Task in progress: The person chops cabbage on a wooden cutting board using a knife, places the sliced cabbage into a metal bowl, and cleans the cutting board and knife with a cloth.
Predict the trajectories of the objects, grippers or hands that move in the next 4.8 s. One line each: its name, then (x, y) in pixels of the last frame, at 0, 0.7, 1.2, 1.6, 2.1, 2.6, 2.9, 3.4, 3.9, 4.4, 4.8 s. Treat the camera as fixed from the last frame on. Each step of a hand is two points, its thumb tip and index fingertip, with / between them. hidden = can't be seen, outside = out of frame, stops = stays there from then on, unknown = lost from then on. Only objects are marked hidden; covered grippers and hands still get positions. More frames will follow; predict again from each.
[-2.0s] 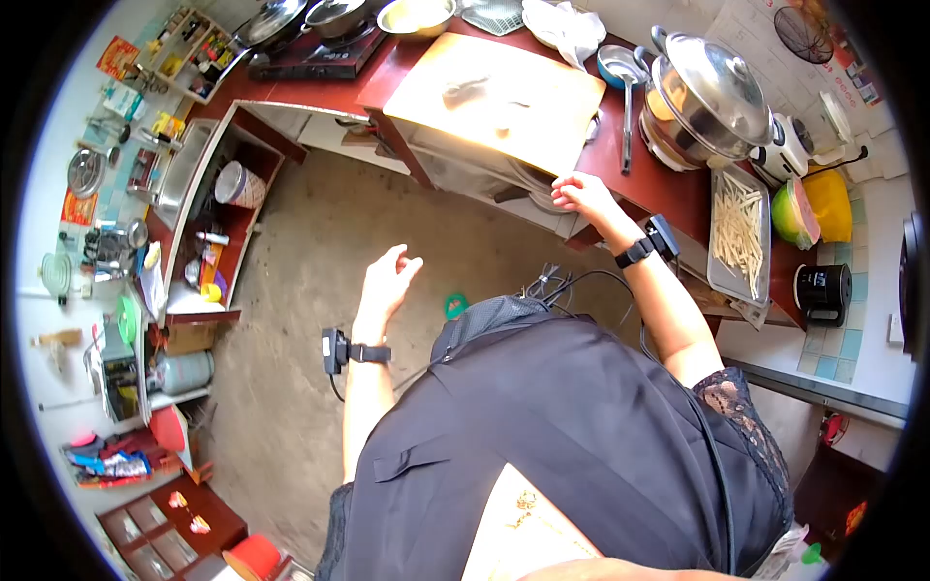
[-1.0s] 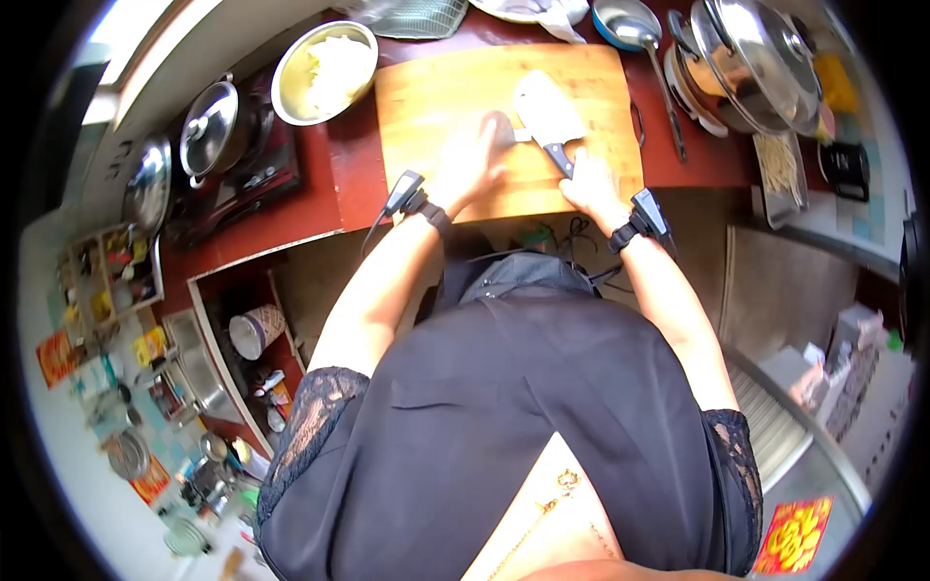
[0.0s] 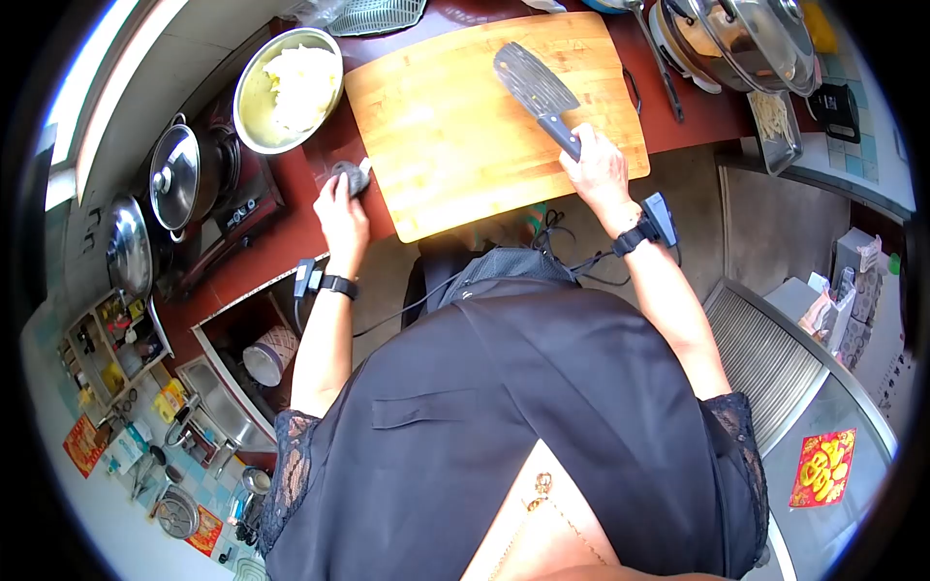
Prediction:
cleaver with dark handle: (541, 93) (474, 124) (495, 121) (502, 108) (501, 99) (583, 88) (608, 108) (608, 119) (615, 124) (618, 120) (626, 116)
bunch of pale cabbage leaves: (301, 84) (301, 84) (292, 84) (292, 85) (276, 98) (457, 56) (506, 106) (502, 105) (488, 112) (508, 106) (471, 102)
left hand: (348, 198)/(339, 176) (325, 242)/(324, 249) (332, 78)/(316, 85) (310, 62)/(312, 71) (249, 115)/(256, 107) (447, 122)/(456, 95) (500, 168)/(493, 136) (485, 120)/(470, 117) (505, 141)/(478, 119) (525, 142)/(502, 111) (476, 144)/(448, 123)
right hand: (564, 151)/(576, 137) (533, 170)/(534, 148) (541, 160)/(549, 138) (555, 147)/(545, 117) (547, 140)/(549, 103) (600, 139)/(604, 119) (617, 152)/(625, 145) (612, 160)/(621, 156) (617, 165)/(624, 161) (620, 165)/(626, 163) (626, 160)/(633, 157)

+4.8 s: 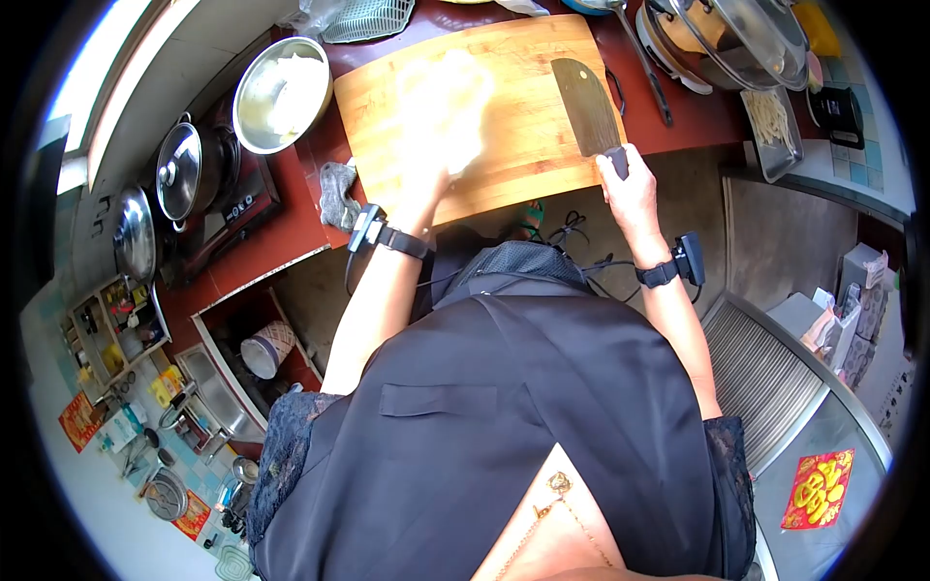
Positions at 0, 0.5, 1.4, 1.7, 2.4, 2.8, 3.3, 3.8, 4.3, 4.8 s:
cleaver with dark handle: (590, 112) (533, 137) (495, 103) (550, 90) (631, 112) (608, 100) (601, 94) (602, 97) stops
grey cloth: (337, 195) (337, 195) (337, 195) (337, 195) (337, 195) (337, 195) (333, 184) (490, 68) (474, 85) (434, 162)
bunch of pale cabbage leaves: (448, 105) (502, 114) (469, 136) (420, 137) (532, 73) (555, 73) stops
yellow leafy cabbage tops: hidden hidden (503, 71) (544, 61) hidden hidden hidden hidden hidden hidden
left hand: (451, 145)/(426, 125) (484, 143)/(472, 129) (470, 147)/(456, 122) (414, 131)/(416, 123) (548, 93)/(523, 54) (574, 91)/(545, 50) (340, 198)/(339, 179) (491, 91)/(498, 76) (466, 106)/(480, 93) (426, 196)/(440, 172)
right hand: (598, 158)/(608, 157) (556, 171)/(563, 156) (518, 134)/(531, 125) (566, 129)/(578, 125) (628, 155)/(633, 153) (614, 139)/(623, 137) (605, 135)/(616, 133) stops

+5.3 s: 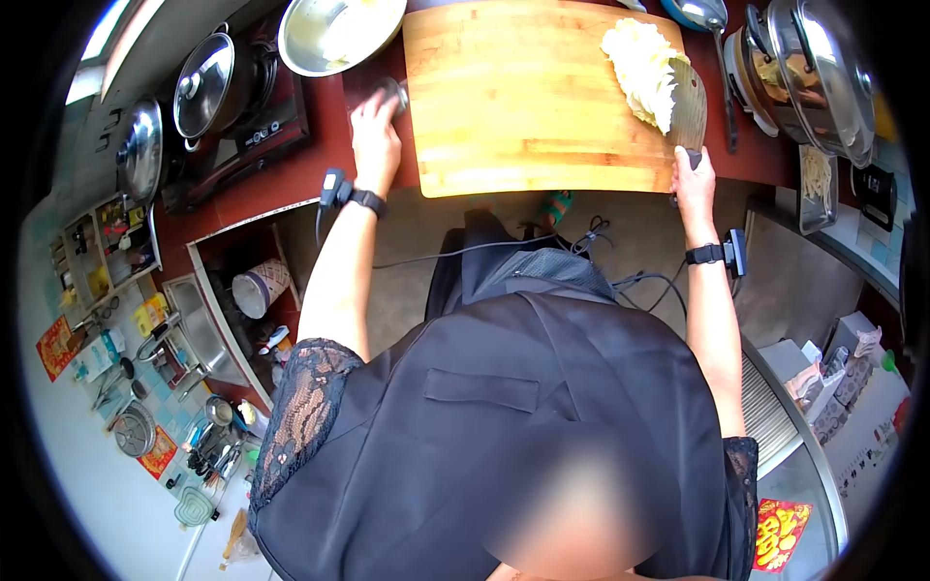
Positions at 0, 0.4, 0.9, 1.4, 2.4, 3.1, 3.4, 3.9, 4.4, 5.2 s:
cleaver with dark handle: (687, 110) (688, 107) (729, 145) (712, 156) (658, 132) (603, 123) (573, 118) (568, 126) (559, 101) (532, 103)
bunch of pale cabbage leaves: (641, 71) (641, 71) (651, 81) (645, 109) (533, 91) (537, 111) (537, 111) (540, 106) (536, 104) (541, 91)
left hand: (386, 120)/(395, 99) (410, 96)/(412, 78) (660, 107)/(653, 75) (648, 116)/(653, 88) (546, 122)/(529, 72) (521, 132)/(540, 106) (518, 130)/(544, 102) (520, 130)/(537, 103) (517, 133)/(531, 110) (522, 126)/(529, 105)
right hand: (677, 147)/(681, 152) (679, 147)/(684, 147) (716, 183)/(716, 179) (700, 191)/(701, 195) (660, 175)/(666, 172) (618, 155)/(628, 153) (593, 142)/(606, 140) (593, 154)/(601, 144) (590, 125)/(597, 114) (564, 144)/(570, 118)

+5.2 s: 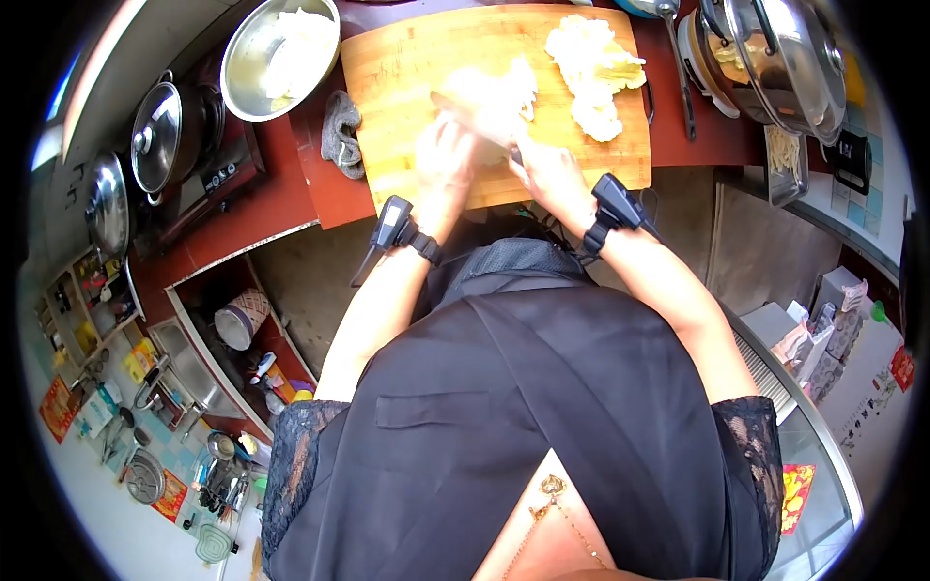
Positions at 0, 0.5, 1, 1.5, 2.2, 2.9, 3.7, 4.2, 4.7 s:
cleaver with dark handle: (477, 123) (478, 130) (471, 132) (487, 134) (475, 137) (467, 134) (472, 119) (463, 144) (463, 132)
left hand: (469, 148)/(473, 127) (466, 152)/(468, 134) (462, 152)/(463, 137) (462, 149)/(460, 135) (464, 149)/(460, 134) (463, 150)/(459, 133) (462, 155)/(459, 140) stops
right hand: (513, 162)/(516, 134) (513, 150)/(519, 136) (512, 148)/(512, 129) (525, 153)/(527, 138) (505, 168)/(509, 154) (494, 148)/(501, 130) (493, 148)/(506, 143) (487, 164)/(496, 149) (486, 159)/(499, 144)

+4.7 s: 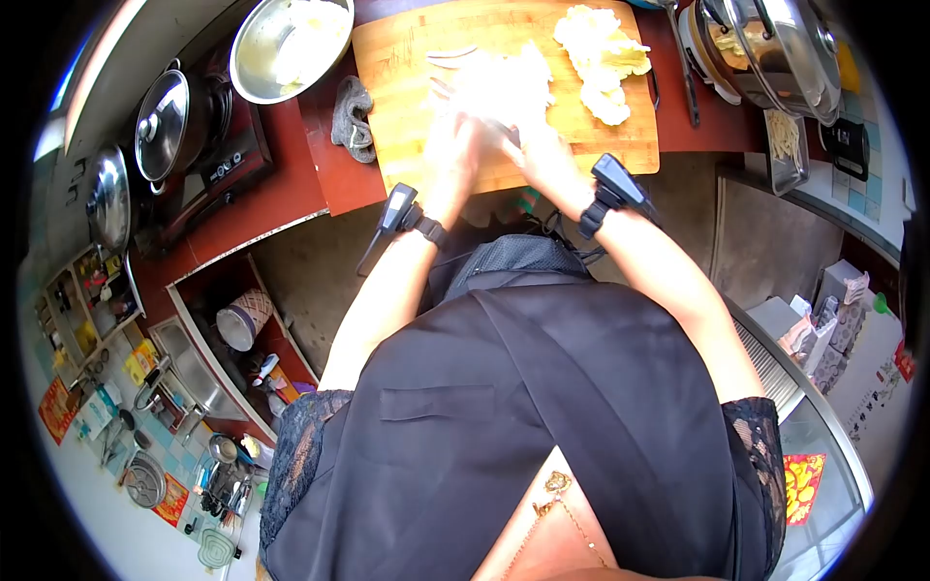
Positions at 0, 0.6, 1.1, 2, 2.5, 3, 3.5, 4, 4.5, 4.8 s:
cleaver with dark handle: (477, 113) (474, 123) (472, 124) (641, 100) (695, 137) (682, 140) (494, 140) (522, 99) (482, 112) (490, 116)
yellow leafy cabbage tops: (600, 58) (600, 58) (600, 58) (600, 58) (629, 49) (603, 26) (408, 57) (450, 101) (450, 114) (455, 114)
left hand: (478, 141)/(475, 124) (475, 139)/(474, 121) (471, 138)/(468, 127) (595, 130)/(612, 111) (620, 59)/(608, 38) (604, 37)/(589, 25) (417, 68)/(386, 45) (454, 152)/(456, 110) (445, 146)/(458, 114) (443, 146)/(451, 120)
right hand: (500, 139)/(511, 125) (498, 137)/(507, 125) (497, 145)/(508, 132) (644, 149)/(652, 139) (696, 178)/(696, 173) (686, 181)/(687, 173) (528, 164)/(530, 149) (540, 142)/(551, 128) (498, 144)/(510, 130) (510, 148)/(521, 136)

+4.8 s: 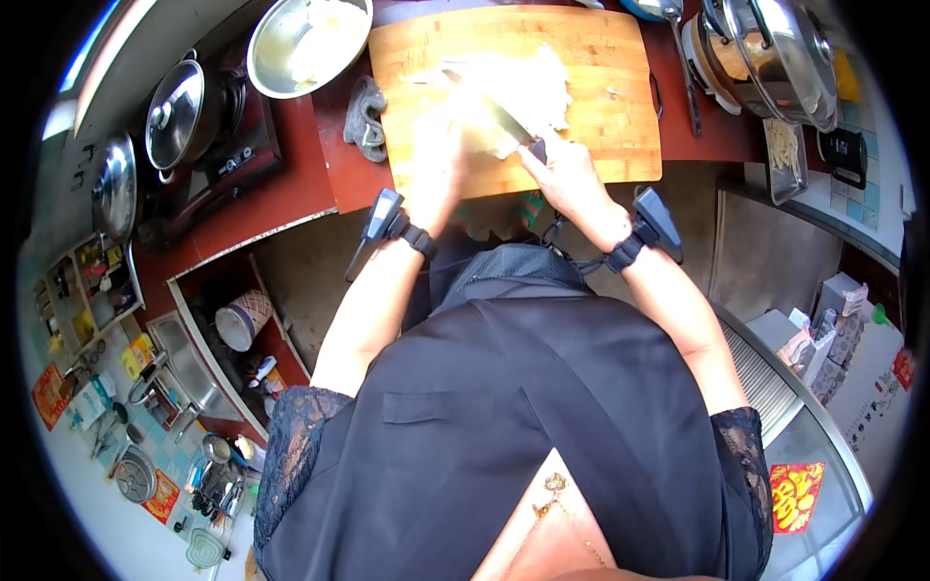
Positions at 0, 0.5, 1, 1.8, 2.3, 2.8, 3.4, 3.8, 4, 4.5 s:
cleaver with dark handle: (503, 118) (478, 121) (468, 121) (473, 149) (473, 121) (473, 153) (474, 150) (474, 149) (473, 149) (496, 114)
yellow leafy cabbage tops: (468, 116) (454, 116) (446, 115) (441, 123) (421, 115) hidden hidden hidden hidden hidden
bunch of pale cabbage leaves: (327, 38) (327, 38) (327, 38) (327, 38) (327, 38) (332, 21) (332, 20) (303, 32) (288, 33) (275, 32)
left hand: (455, 146)/(464, 121) (452, 149)/(458, 129) (454, 150)/(455, 137) (441, 148)/(435, 136) (416, 122)/(409, 107) (319, 62)/(316, 63) (353, 29)/(334, 33) (317, 25)/(311, 25) (298, 33)/(292, 27) (282, 29)/(280, 26)
right hand: (522, 149)/(532, 139) (496, 143)/(507, 135) (491, 146)/(499, 132) (493, 168)/(504, 162) (500, 152)/(508, 134) (506, 180)/(510, 168) (507, 176)/(513, 164) (510, 174)/(513, 164) (509, 176)/(512, 165) (524, 141)/(533, 137)

